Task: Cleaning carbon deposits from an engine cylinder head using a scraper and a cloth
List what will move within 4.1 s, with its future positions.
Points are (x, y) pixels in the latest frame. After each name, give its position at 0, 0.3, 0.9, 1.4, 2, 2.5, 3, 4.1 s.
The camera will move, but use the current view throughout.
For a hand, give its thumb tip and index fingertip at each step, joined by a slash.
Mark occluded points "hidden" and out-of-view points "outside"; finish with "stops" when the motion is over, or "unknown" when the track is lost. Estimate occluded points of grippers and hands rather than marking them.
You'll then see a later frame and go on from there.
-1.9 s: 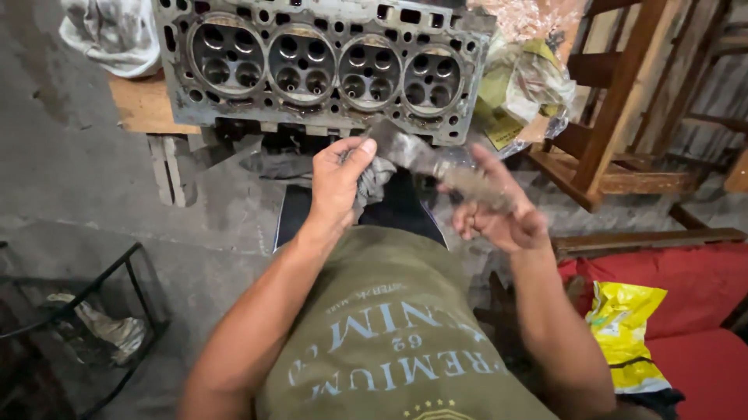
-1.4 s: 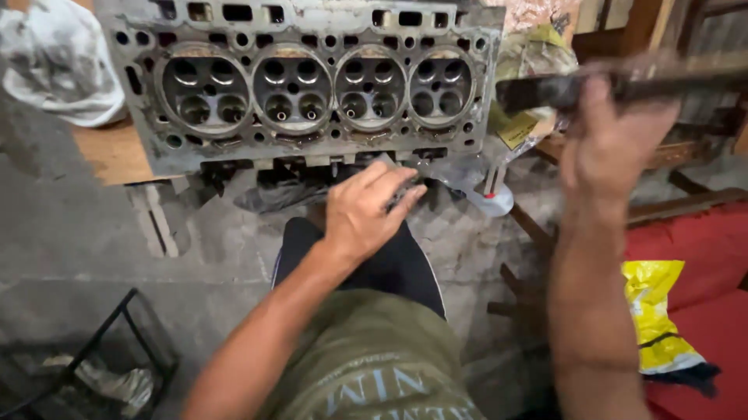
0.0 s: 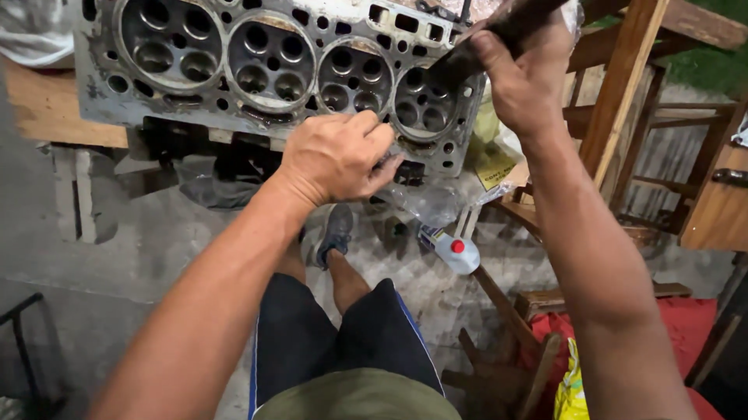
metal scraper with wooden handle: (497, 35) (489, 31) (471, 31) (453, 20) (476, 27) (480, 32) (459, 192) (439, 187)
right hand: (472, 32)/(496, 9) (471, 12)/outside (460, 22)/outside (438, 30)/(453, 5) (452, 41)/(466, 25) (457, 38)/(474, 24) (456, 173)/(446, 162) (434, 195)/(427, 172)

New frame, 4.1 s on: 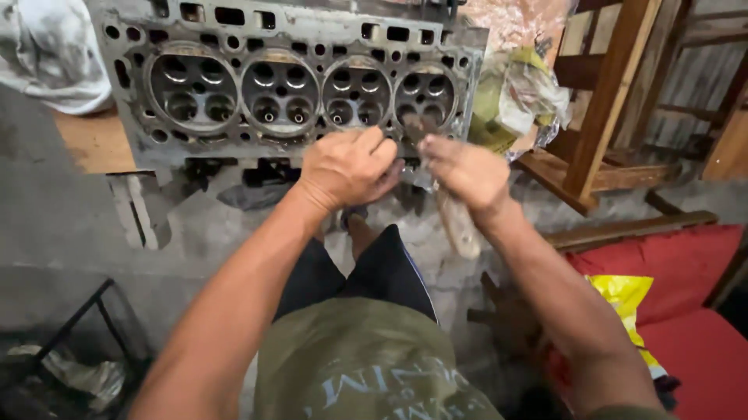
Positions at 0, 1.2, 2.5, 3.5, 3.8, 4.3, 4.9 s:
metal scraper with wooden handle: (442, 184) (491, 57) (533, 84) (542, 98) (540, 100) (467, 42) (392, 33)
left hand: (404, 162)/(380, 159) (397, 160)/(383, 158) (395, 159)/(380, 155) (395, 160)/(379, 159) (398, 164)/(379, 159) (389, 176)/(374, 176) (355, 164)/(334, 171)
right hand: (438, 191)/(430, 172) (481, 57)/(488, 50) (490, 78)/(500, 76) (506, 89)/(522, 87) (505, 89)/(525, 86) (431, 42)/(448, 39) (375, 40)/(390, 21)

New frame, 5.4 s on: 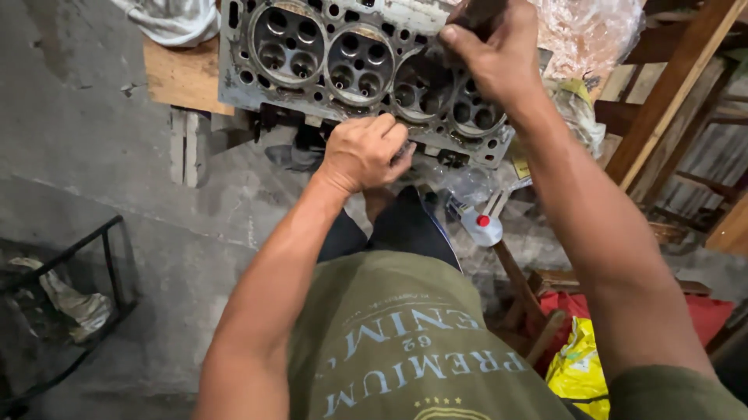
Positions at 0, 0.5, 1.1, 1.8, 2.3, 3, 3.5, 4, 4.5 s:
metal scraper with wooden handle: (465, 29) (457, 22) (448, 25) (456, 22) (457, 19) (596, 77) (521, 52) (477, 24) (466, 22)
right hand: (441, 28)/(453, 16) (434, 28)/(446, 23) (432, 25)/(438, 16) (433, 31)/(439, 23) (431, 33)/(436, 24) (547, 59)/(583, 59) (476, 51)/(493, 41) (443, 39)/(454, 33) (439, 37)/(450, 32)

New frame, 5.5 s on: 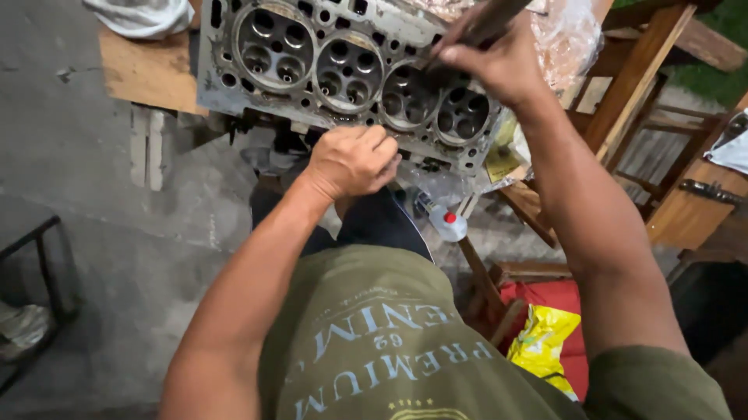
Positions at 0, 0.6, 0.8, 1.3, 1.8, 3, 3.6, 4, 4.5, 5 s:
metal scraper with wooden handle: (473, 35) (508, 29) (653, 59) (499, 129) (394, 192) (423, 78) (460, 99) (347, 134) (315, 139) (432, 190)
dirty grey cloth: hidden hidden hidden (323, 164) (220, 93) (260, 115) (261, 111) (258, 112) (244, 102) (253, 120)
left hand: (396, 149)/(379, 150) (398, 148)/(381, 149) (398, 148)/(382, 147) (339, 162)/(321, 154) (207, 51)/(190, 47) (258, 52)/(236, 47) (257, 51)/(236, 46) (257, 52)/(235, 49) (255, 55)/(234, 50) (256, 62)/(234, 55)
right hand: (436, 46)/(448, 37) (474, 27)/(494, 19) (652, 48)/(671, 41) (486, 119)/(512, 119) (367, 174)/(379, 178) (404, 65)/(423, 58) (435, 79)/(453, 75) (334, 110)/(334, 99) (313, 111)/(305, 102) (409, 163)/(424, 148)

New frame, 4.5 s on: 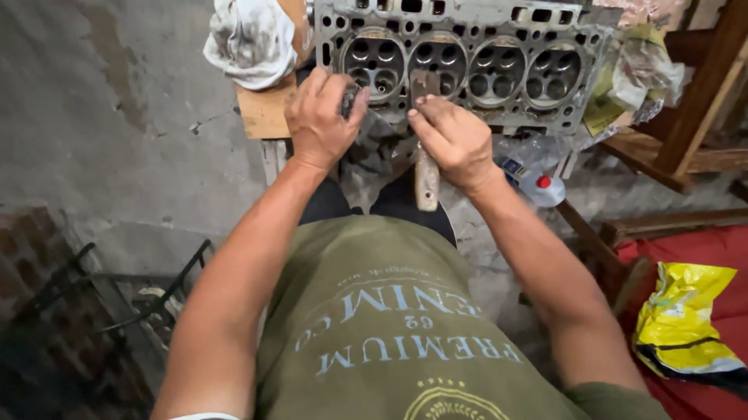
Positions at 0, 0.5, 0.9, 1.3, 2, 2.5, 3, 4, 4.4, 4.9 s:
metal scraper with wooden handle: (425, 140) (536, 162) (562, 193) (595, 199) (482, 161) (458, 146) (441, 130) (451, 116) stops
dirty grey cloth: (360, 124) (368, 135) (366, 136) (379, 135) (373, 130) (379, 129) hidden hidden hidden hidden
left hand: (365, 84)/(347, 84) (365, 89)/(346, 88) (372, 115)/(358, 113) (395, 119)/(378, 114) (388, 122)/(368, 119) (391, 124)/(370, 120) (382, 118)/(365, 118) stops
right hand: (420, 117)/(413, 112) (509, 142)/(521, 124) (548, 170)/(556, 149) (563, 216)/(557, 144) (469, 171)/(508, 134) (464, 147)/(473, 123) (450, 130)/(460, 109) (455, 123)/(465, 102) (452, 120)/(460, 99) (442, 132)/(452, 101)

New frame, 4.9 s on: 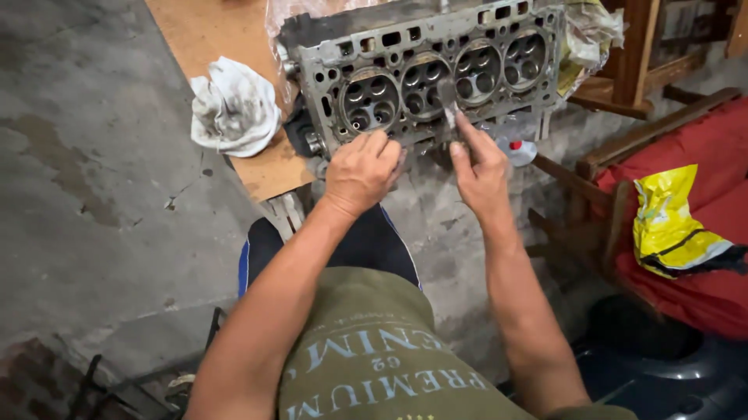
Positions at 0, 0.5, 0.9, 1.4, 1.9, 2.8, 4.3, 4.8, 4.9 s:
metal scraper with wooden handle: (456, 131) (437, 126) (441, 128) (435, 126) (439, 117) hidden (491, 81) (478, 83) (478, 83)
left hand: (405, 156)/(389, 159) (406, 155)/(388, 162) (403, 162)/(389, 160) (403, 162)/(388, 164) (402, 162)/(389, 164) (401, 150)/(384, 162) (395, 125)/(379, 140) stops
right hand: (455, 144)/(457, 115) (430, 143)/(431, 113) (432, 138)/(436, 109) (427, 141)/(430, 111) (428, 139)/(431, 110) (525, 123)/(510, 110) (509, 90)/(488, 71) (500, 91)/(479, 72) (501, 92)/(479, 71)

